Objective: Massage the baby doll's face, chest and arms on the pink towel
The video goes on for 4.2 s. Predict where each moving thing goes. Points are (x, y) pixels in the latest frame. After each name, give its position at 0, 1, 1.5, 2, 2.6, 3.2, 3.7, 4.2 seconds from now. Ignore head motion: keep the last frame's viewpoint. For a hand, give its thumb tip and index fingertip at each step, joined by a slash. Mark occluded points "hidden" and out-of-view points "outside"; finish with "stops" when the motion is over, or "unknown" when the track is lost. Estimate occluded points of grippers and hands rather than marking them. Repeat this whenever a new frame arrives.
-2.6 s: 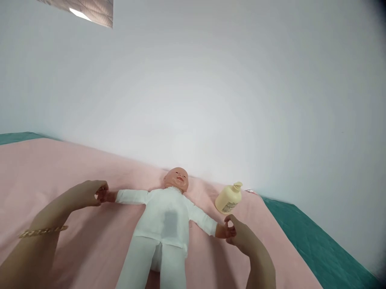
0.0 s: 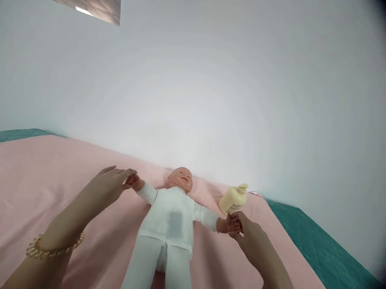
left hand: (128, 180)/(133, 178) (154, 214)/(163, 217) (108, 189)/(111, 189) (119, 177)/(125, 177) (166, 217)/(177, 218) (156, 201)/(168, 192) (99, 196)/(107, 198) unknown
right hand: (235, 230)/(230, 224) (207, 229)/(200, 223) (238, 246)/(230, 231) (239, 238)/(231, 221) (194, 232)/(180, 209) (219, 227)/(209, 216) (238, 249)/(233, 241) (236, 235)/(231, 227)

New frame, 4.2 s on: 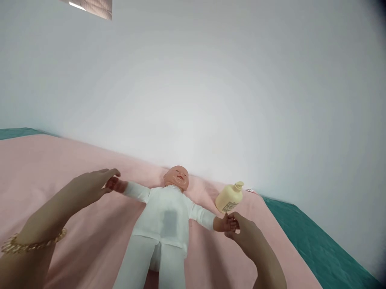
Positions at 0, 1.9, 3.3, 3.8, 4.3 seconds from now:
right hand: (231, 233)/(227, 224) (230, 247)/(224, 232) (228, 230)/(218, 211) (228, 246)/(222, 223) (229, 248)/(222, 223)

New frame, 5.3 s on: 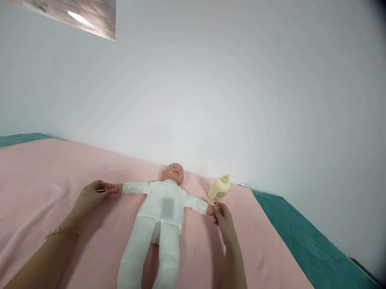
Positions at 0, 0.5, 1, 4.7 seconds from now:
right hand: (214, 204)/(213, 204) (207, 208)/(208, 203) (203, 209)/(204, 206) (183, 171)/(183, 172)

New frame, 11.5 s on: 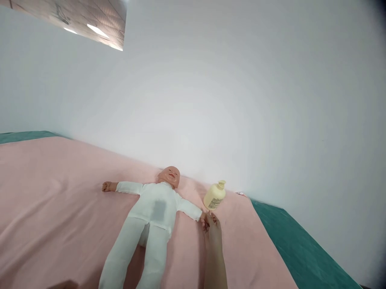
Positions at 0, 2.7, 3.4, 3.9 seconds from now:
right hand: (210, 209)/(208, 208) (204, 210)/(211, 211) (166, 170)/(168, 169) (171, 174)/(172, 173)

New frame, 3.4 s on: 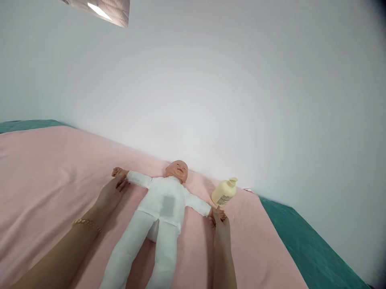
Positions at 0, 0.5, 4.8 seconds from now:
left hand: (122, 176)/(125, 175) (122, 177)/(124, 175) (139, 172)/(133, 165)
right hand: (174, 164)/(176, 164) (179, 169)/(180, 167) (206, 198)/(219, 190)

